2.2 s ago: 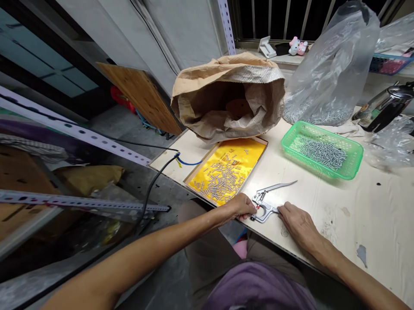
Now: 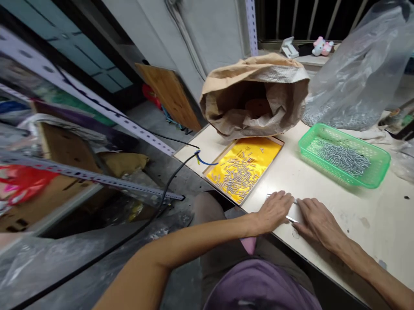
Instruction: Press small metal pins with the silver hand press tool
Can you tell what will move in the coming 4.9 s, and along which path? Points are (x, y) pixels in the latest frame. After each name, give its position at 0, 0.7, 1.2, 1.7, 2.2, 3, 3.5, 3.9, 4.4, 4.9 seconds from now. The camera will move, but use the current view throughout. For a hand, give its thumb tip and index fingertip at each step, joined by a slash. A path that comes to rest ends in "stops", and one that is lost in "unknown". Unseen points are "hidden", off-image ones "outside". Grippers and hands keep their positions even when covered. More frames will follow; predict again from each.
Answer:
silver hand press tool: (289, 212) (281, 203) (275, 204) (274, 206) (275, 210) stops
left hand: (286, 221)/(290, 203) (287, 216)/(292, 206) (298, 237)/(298, 224) (293, 232)/(296, 224) (264, 213)/(261, 216) (313, 170)/(315, 166) (282, 200)/(284, 200) (268, 204)/(268, 206) (265, 210)/(259, 216) (265, 217)/(259, 218)
right hand: (295, 217)/(295, 202) (295, 211)/(293, 201) (280, 174)/(279, 176) (258, 167)/(257, 168) (301, 204)/(295, 200) (323, 205)/(320, 204) (286, 204)/(277, 194) (273, 217)/(263, 201) (292, 223)/(288, 221) (292, 220)/(289, 219)

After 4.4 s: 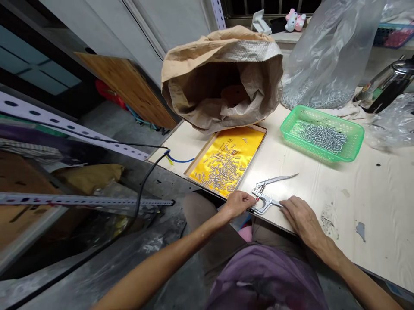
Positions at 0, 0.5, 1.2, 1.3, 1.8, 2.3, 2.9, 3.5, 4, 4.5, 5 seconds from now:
silver hand press tool: (267, 200) (268, 199) (267, 199) (267, 199) (279, 196) (280, 199) (269, 197) (271, 191) (274, 194) stops
left hand: (257, 200)/(252, 206) (258, 205)/(252, 208) (259, 205)/(254, 208) (258, 204)/(254, 207) (276, 203)/(283, 188) (278, 201)/(278, 199) (297, 223)/(294, 206) (238, 182)/(242, 181) (243, 168)/(242, 172) (256, 191)/(257, 190) (262, 197)/(260, 199)
right hand: (284, 207)/(280, 206) (283, 204)/(281, 204) (280, 204)/(278, 178) (281, 203)/(279, 181) (283, 204)/(281, 189) (287, 200)/(286, 204) (297, 178)/(294, 178) (256, 191)/(257, 196) (312, 145)/(311, 139) (283, 199)/(280, 200) (284, 201)/(280, 201)

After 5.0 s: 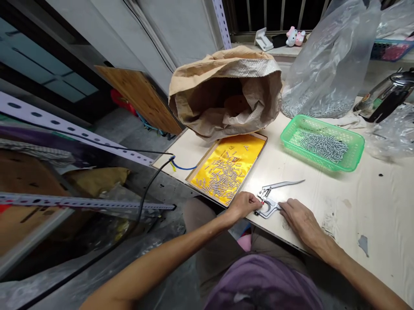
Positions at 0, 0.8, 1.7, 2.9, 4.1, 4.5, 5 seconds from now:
silver hand press tool: (272, 203) (270, 208) (270, 210) (284, 199) (269, 196) (268, 196) (271, 199)
left hand: (261, 205)/(259, 207) (261, 216)/(258, 219) (260, 215)/(256, 219) (281, 203)/(284, 198) (237, 165)/(238, 169) (244, 180)/(245, 180) (257, 201)/(254, 203)
right hand: (283, 210)/(279, 210) (284, 214)/(279, 217) (285, 214)/(284, 191) (288, 202)/(290, 199) (318, 138)/(315, 133) (279, 198)/(277, 195) (282, 201)/(280, 206)

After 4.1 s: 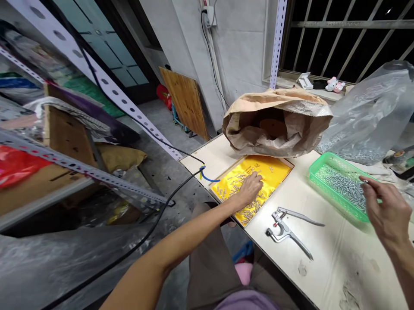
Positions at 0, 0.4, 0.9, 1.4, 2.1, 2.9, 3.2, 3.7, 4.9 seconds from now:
silver hand press tool: (285, 228) (284, 228) (285, 231) (284, 231) (281, 236) (284, 241) (284, 242) (286, 247) (286, 226)
left hand: (259, 185)/(258, 189) (266, 204)/(267, 205) (274, 231)/(272, 233) (279, 233)/(273, 235) (277, 248)/(273, 248) (287, 256)/(272, 256) (286, 256)/(273, 256) (280, 250)/(273, 253) (303, 259)/(307, 248)
right hand: (360, 187)/(353, 180) (301, 236)/(297, 231) (300, 239)/(298, 244) (300, 240)/(297, 243) (299, 243)/(296, 245) (307, 218)/(305, 223) (309, 223)/(306, 228) (304, 259)/(307, 232) (318, 218)/(316, 219)

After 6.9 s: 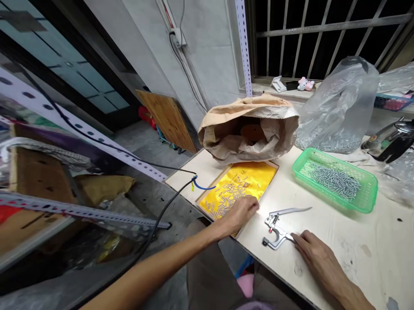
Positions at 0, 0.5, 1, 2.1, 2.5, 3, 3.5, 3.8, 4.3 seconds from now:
silver hand press tool: (281, 232) (284, 232) (284, 231) (284, 244) (283, 244) (283, 243) (292, 236) (292, 239) (280, 239)
left hand: (254, 204)/(255, 209) (276, 233)/(270, 233) (276, 237)/(274, 241) (277, 253)/(272, 257) (277, 255)/(271, 260) (271, 243)/(267, 254) (295, 246)/(294, 231) (293, 242)/(292, 242) (307, 266)/(308, 250)
right hand: (299, 240)/(290, 237) (309, 242)/(297, 239) (308, 242)/(298, 239) (299, 250)/(296, 225) (298, 249)/(290, 210) (300, 247)/(295, 221) (298, 241)/(299, 232) (298, 240)/(302, 246) (304, 222)/(300, 217)

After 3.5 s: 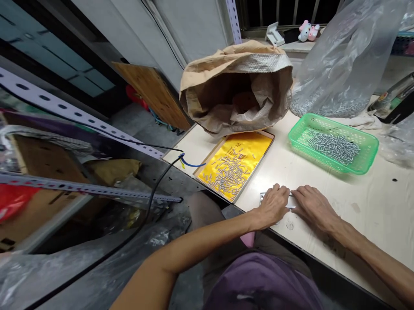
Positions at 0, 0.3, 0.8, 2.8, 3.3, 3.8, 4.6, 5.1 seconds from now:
silver hand press tool: (286, 201) (285, 203) (274, 203) hidden hidden hidden (275, 199) (273, 201)
left hand: (288, 208)/(288, 196) (287, 205)/(286, 206) (298, 223)/(300, 211) unknown
right hand: (291, 204)/(292, 196) (291, 203)/(295, 208) (297, 187)/(294, 184) unknown

